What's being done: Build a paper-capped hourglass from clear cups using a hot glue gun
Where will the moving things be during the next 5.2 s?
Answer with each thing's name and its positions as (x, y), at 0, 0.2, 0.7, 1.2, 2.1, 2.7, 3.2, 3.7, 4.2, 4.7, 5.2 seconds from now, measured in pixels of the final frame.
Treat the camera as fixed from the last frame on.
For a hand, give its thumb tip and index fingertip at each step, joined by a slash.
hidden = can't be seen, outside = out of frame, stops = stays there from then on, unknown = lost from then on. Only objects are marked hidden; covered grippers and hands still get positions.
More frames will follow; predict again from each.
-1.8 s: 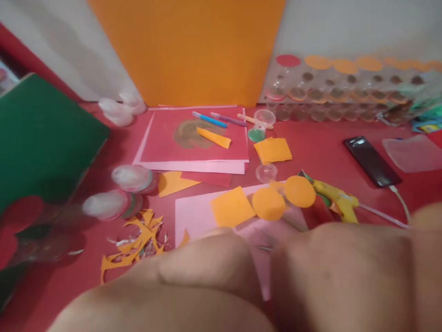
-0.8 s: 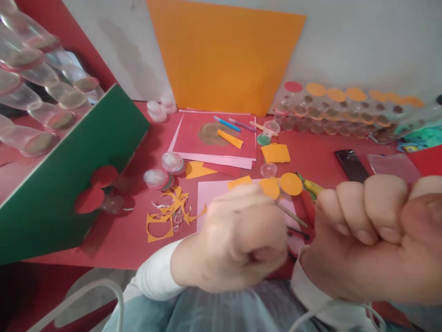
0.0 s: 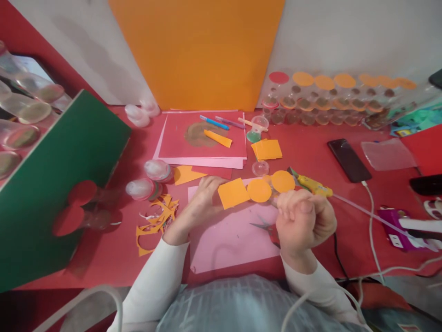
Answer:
clear cup hourglass with orange paper caps: (233, 197) (233, 196) (222, 187) (216, 192) (231, 209) (233, 215) (233, 214) (233, 215) (233, 213) (236, 213) (230, 211)
left hand: (232, 206)/(229, 184) (230, 198)/(227, 181) (232, 192)/(219, 175) (219, 195)/(217, 186) (224, 211)/(231, 191) (227, 252)/(228, 188) (230, 251)/(227, 191) (231, 253)/(226, 187) (233, 249)/(226, 189) (231, 247)/(227, 188) (221, 248)/(221, 181)
right hand: (299, 198)/(298, 223) (302, 197)/(302, 222) (317, 197)/(321, 227) (244, 208)/(249, 217) (225, 222)/(238, 188) (223, 235)/(266, 182) (222, 237)/(266, 181) (225, 237)/(269, 190) (225, 236)/(266, 187) (225, 239)/(270, 186) (224, 238)/(272, 184)

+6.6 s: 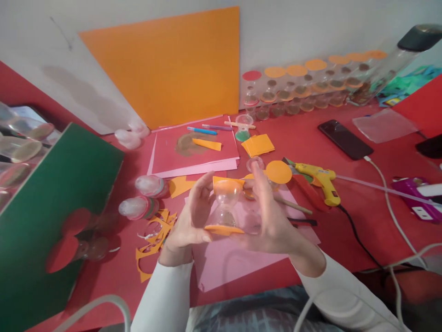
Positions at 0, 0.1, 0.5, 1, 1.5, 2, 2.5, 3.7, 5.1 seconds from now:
clear cup hourglass with orange paper caps: (226, 207) (225, 207) (225, 208) (220, 204) (221, 205) (219, 203) (213, 199) (236, 214) (226, 207)
left hand: (213, 245)/(214, 175) (214, 246)/(214, 174) (220, 242)/(217, 177) (204, 230)/(205, 172) (218, 239)/(211, 171) (214, 227)/(209, 172) (200, 215)/(206, 171) (242, 251)/(219, 176) (227, 246)/(216, 173)
right hand: (223, 240)/(258, 163) (224, 241)/(256, 164) (225, 236)/(251, 165) (220, 248)/(256, 163) (231, 230)/(251, 165) (226, 235)/(249, 164) (216, 243)/(252, 163) (242, 243)/(260, 174) (234, 229)/(255, 162)

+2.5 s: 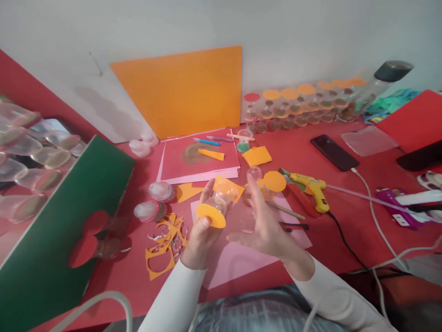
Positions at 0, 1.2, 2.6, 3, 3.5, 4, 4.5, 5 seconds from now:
clear cup hourglass with orange paper caps: (219, 203) (239, 216) (230, 210) (211, 201) (213, 199) (212, 199) (210, 200) (215, 206)
red-handled scissors: hidden hidden hidden (279, 231) (279, 231) (281, 237) (251, 236) (259, 224)
left hand: (209, 215)/(212, 179) (243, 248)/(224, 183) (231, 241)/(222, 181) (210, 218)/(207, 183) (207, 209)/(209, 185) (205, 208)/(209, 184) (201, 209)/(209, 184) (205, 216)/(212, 190)
right hand: (221, 241)/(252, 174) (243, 241)/(258, 184) (236, 229)/(254, 174) (293, 214)/(290, 192) (284, 244)/(279, 221) (292, 249)/(280, 225) (260, 251)/(247, 238) (255, 243)/(250, 227)

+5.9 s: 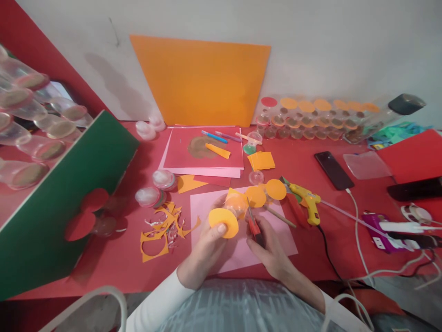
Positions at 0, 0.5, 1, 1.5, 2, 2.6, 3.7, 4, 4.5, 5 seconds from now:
clear cup hourglass with orange paper caps: (230, 212) (231, 213) (231, 213) (231, 214) (233, 219) (235, 223) (236, 216) (237, 219) (238, 223) (238, 228)
red-handled scissors: (253, 224) (254, 224) (254, 225) (255, 227) (257, 230) (258, 231) (259, 229) (259, 230) (259, 232) (260, 235)
left hand: (225, 224)/(225, 193) (227, 224)/(225, 194) (226, 225)/(224, 193) (228, 226)/(227, 194) (231, 236)/(230, 195) (231, 243)/(233, 197) (230, 226)/(229, 193) (234, 232)/(230, 192) (235, 239)/(234, 194) (233, 247)/(235, 197)
right hand: (247, 238)/(246, 225) (248, 236)/(247, 224) (249, 238)/(248, 223) (250, 240)/(249, 231) (252, 242)/(250, 230) (253, 244)/(251, 230) (253, 240)/(252, 231) (253, 242)/(253, 231) (255, 244)/(254, 233) (255, 247)/(252, 235)

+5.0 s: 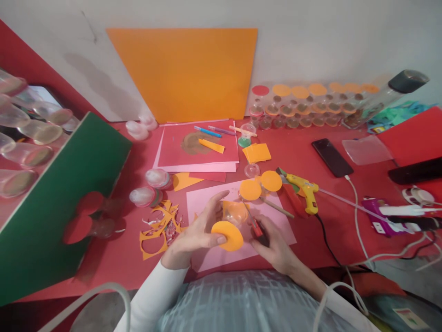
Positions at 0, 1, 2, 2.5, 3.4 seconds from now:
clear cup hourglass with orange paper caps: (232, 222) (231, 217) (224, 217) (230, 227) (232, 229)
left hand: (227, 241)/(229, 192) (225, 231)/(225, 190) (222, 236)/(218, 182) (226, 248)/(225, 189) (228, 249)/(230, 193)

